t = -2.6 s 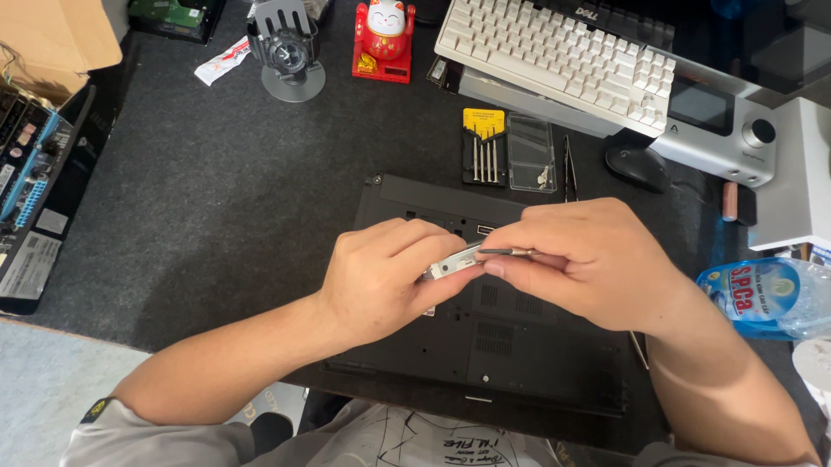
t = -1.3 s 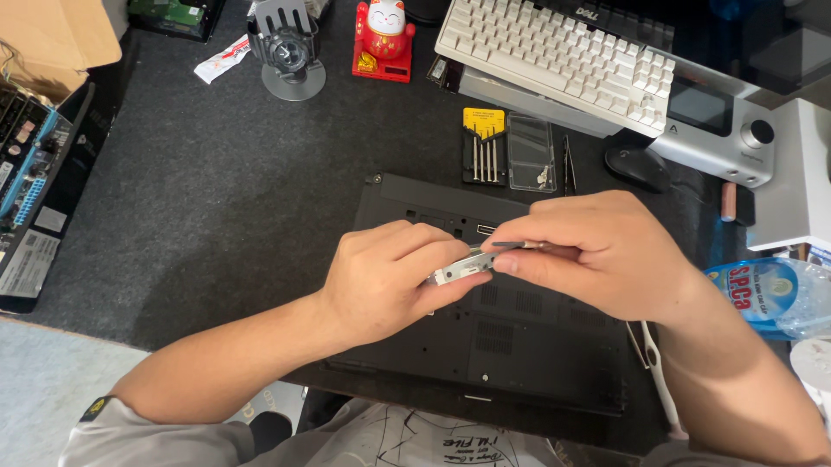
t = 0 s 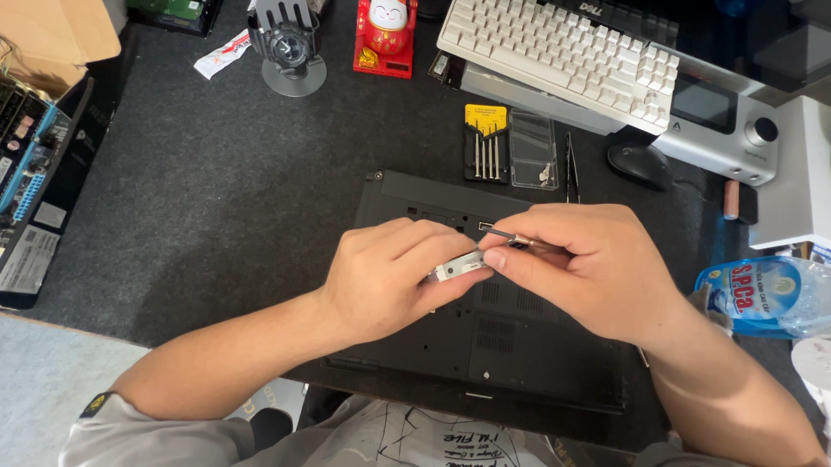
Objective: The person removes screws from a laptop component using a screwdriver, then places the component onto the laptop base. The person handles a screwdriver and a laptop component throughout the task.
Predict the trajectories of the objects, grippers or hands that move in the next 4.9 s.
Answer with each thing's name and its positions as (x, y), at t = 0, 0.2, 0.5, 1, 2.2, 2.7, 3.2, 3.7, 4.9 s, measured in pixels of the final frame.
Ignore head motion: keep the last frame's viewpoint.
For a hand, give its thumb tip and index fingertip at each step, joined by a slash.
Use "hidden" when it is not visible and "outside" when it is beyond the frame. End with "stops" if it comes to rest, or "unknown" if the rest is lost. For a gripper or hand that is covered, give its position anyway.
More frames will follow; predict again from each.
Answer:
silver laptop optical drive: (465, 263) (464, 265) (464, 266) (474, 260) (480, 256) (488, 250) (463, 258) (461, 261) (456, 267)
silver precision screwdriver: (530, 243) (530, 241) (530, 242) (530, 244) (614, 172) (705, 195) (542, 217) (538, 218) (534, 230)
right hand: (493, 252)/(485, 251) (489, 252)/(485, 252) (491, 252)/(483, 249) (492, 254)/(479, 248) (609, 188)/(635, 158) (691, 204)/(625, 183) (501, 234)/(499, 236) (497, 233)/(497, 237) (491, 242)/(490, 250)

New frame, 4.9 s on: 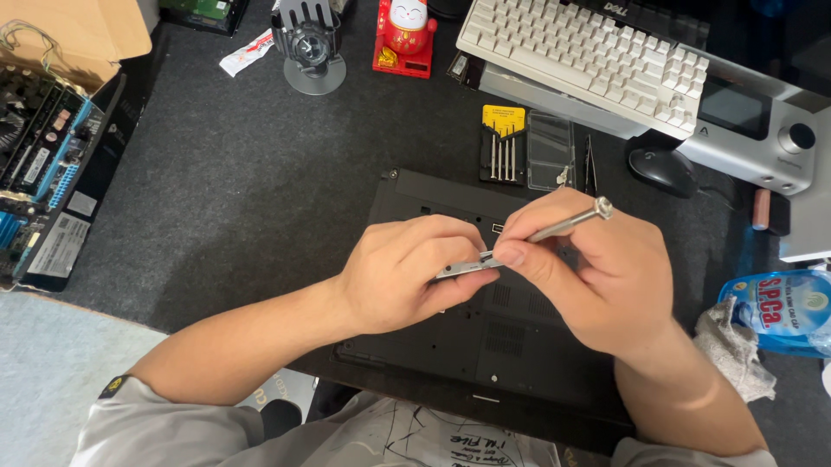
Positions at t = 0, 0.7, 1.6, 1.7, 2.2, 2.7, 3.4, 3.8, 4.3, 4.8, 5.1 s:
left hand: (490, 275)/(471, 261) (490, 273)/(476, 256) (491, 270)/(487, 250) (491, 270)/(487, 250) (492, 272)/(485, 253) (492, 275)/(481, 251) stops
right hand: (506, 242)/(505, 250) (503, 240)/(505, 252) (519, 238)/(521, 244) (519, 238)/(518, 245) (515, 239)/(517, 245) (514, 239)/(515, 244) (519, 240)/(515, 243) (519, 243)/(515, 246) (515, 243)/(510, 246) (509, 244)/(509, 245) (504, 246)/(501, 250)

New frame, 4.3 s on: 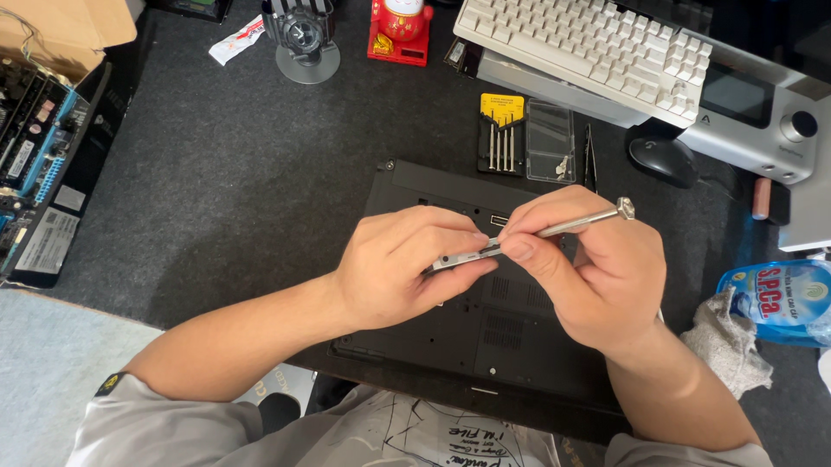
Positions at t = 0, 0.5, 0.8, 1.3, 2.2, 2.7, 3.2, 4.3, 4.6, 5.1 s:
silver precision screwdriver: (562, 227) (557, 232) (552, 236) (546, 232) (526, 219) (523, 216) (561, 225) (568, 218) (566, 217) (528, 226)
right hand: (515, 236)/(510, 240) (509, 237)/(509, 238) (504, 240)/(501, 243) (507, 240)/(499, 240) (469, 236)/(511, 236) (465, 225)/(518, 245) (481, 222)/(503, 165) (508, 215)/(533, 190) (511, 218)/(519, 201) (522, 237)/(522, 226)

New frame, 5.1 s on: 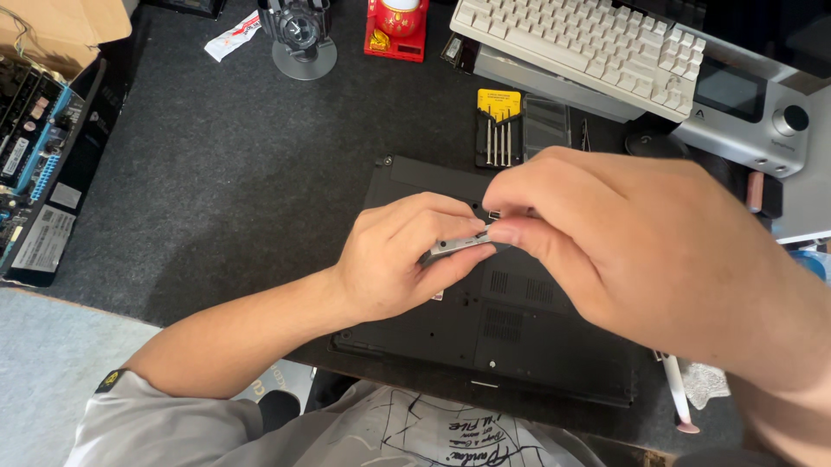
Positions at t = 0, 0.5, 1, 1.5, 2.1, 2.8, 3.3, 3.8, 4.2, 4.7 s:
silver laptop optical drive: (464, 241) (458, 245) (459, 246) (461, 250) (462, 249) (466, 246) (463, 250) (499, 258) (503, 269) (535, 378)
silver precision screwdriver: (523, 213) (515, 210) hidden hidden hidden (494, 235) (493, 238) (817, 184) (688, 293) (670, 292)
left hand: (489, 252)/(476, 228) (489, 250)/(478, 229) (492, 250)/(481, 231) (497, 258)/(484, 234) (497, 257)/(482, 236) (497, 258)/(488, 228) (498, 259)/(486, 235) (495, 276)/(486, 239) (491, 281)/(506, 260) (540, 393)/(545, 414)
right hand: (518, 224)/(517, 214) (503, 219)/(586, 213) (534, 193)/(589, 233) (533, 217)/(601, 246) (510, 223)/(597, 232) (557, 217)/(566, 229) (549, 200)/(586, 240) (822, 214)/(800, 205) (695, 316)/(689, 298) (620, 415)/(601, 312)

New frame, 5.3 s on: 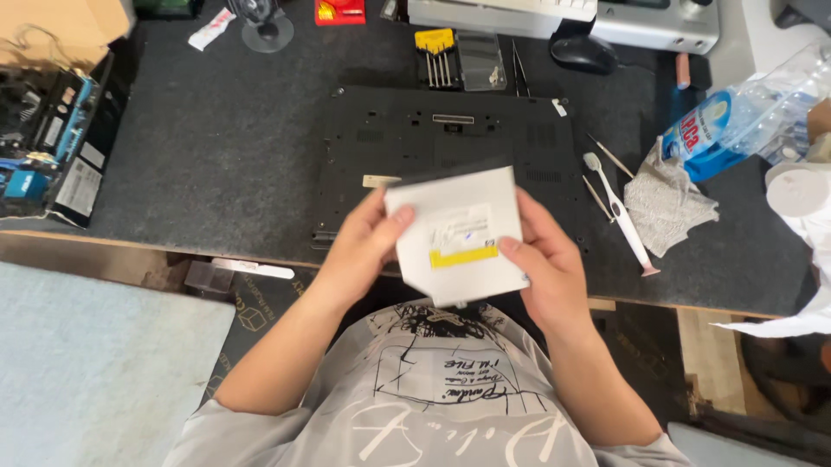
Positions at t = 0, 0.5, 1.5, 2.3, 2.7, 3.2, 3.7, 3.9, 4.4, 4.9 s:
silver laptop optical drive: (457, 237) (401, 199) (258, 186) (284, 181) (281, 185) (284, 189) (280, 190) (280, 192) (290, 217) (279, 195)
black laptop: (449, 173) (449, 173) (449, 173) (449, 173) (449, 173) (449, 173) (449, 173) (449, 173) (472, 165) (474, 164)
left hand: (413, 218)/(418, 194) (338, 181)/(354, 174) (206, 192)/(193, 190) (255, 189)/(237, 164) (249, 192)/(232, 165) (253, 194)/(233, 170) (272, 187)/(263, 163) (268, 187)/(260, 164) (257, 210)/(248, 192) (255, 227)/(247, 247)
right hand: (503, 243)/(510, 187) (480, 250)/(481, 209) (492, 221)/(484, 213) (486, 221)/(480, 214) (485, 221)/(479, 215) (485, 220)/(479, 215) (477, 229)/(477, 215) (452, 265)/(458, 208) (493, 251)/(503, 190) (492, 249)/(502, 191)

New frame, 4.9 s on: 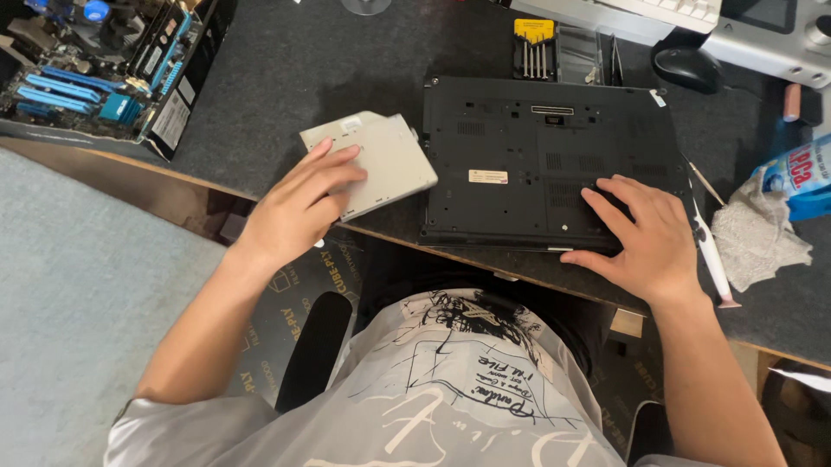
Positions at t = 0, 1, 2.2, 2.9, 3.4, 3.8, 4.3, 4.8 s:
silver laptop optical drive: (371, 162) (377, 169) (376, 165) (375, 166) (372, 171) (377, 171) (384, 173) (394, 178)
left hand: (342, 190)/(333, 209) (322, 182)/(336, 174) (319, 184)/(339, 171) (303, 194)/(373, 177) (341, 188)/(370, 183) (354, 191)/(382, 182) (374, 227)/(389, 149) (378, 168)/(352, 132)
right hand: (563, 253)/(587, 196) (563, 253)/(588, 197) (562, 251)/(587, 197) (498, 276)/(518, 205) (442, 248)/(454, 194) (442, 245)/(457, 191) (455, 252)/(465, 199) (606, 207)/(640, 172)

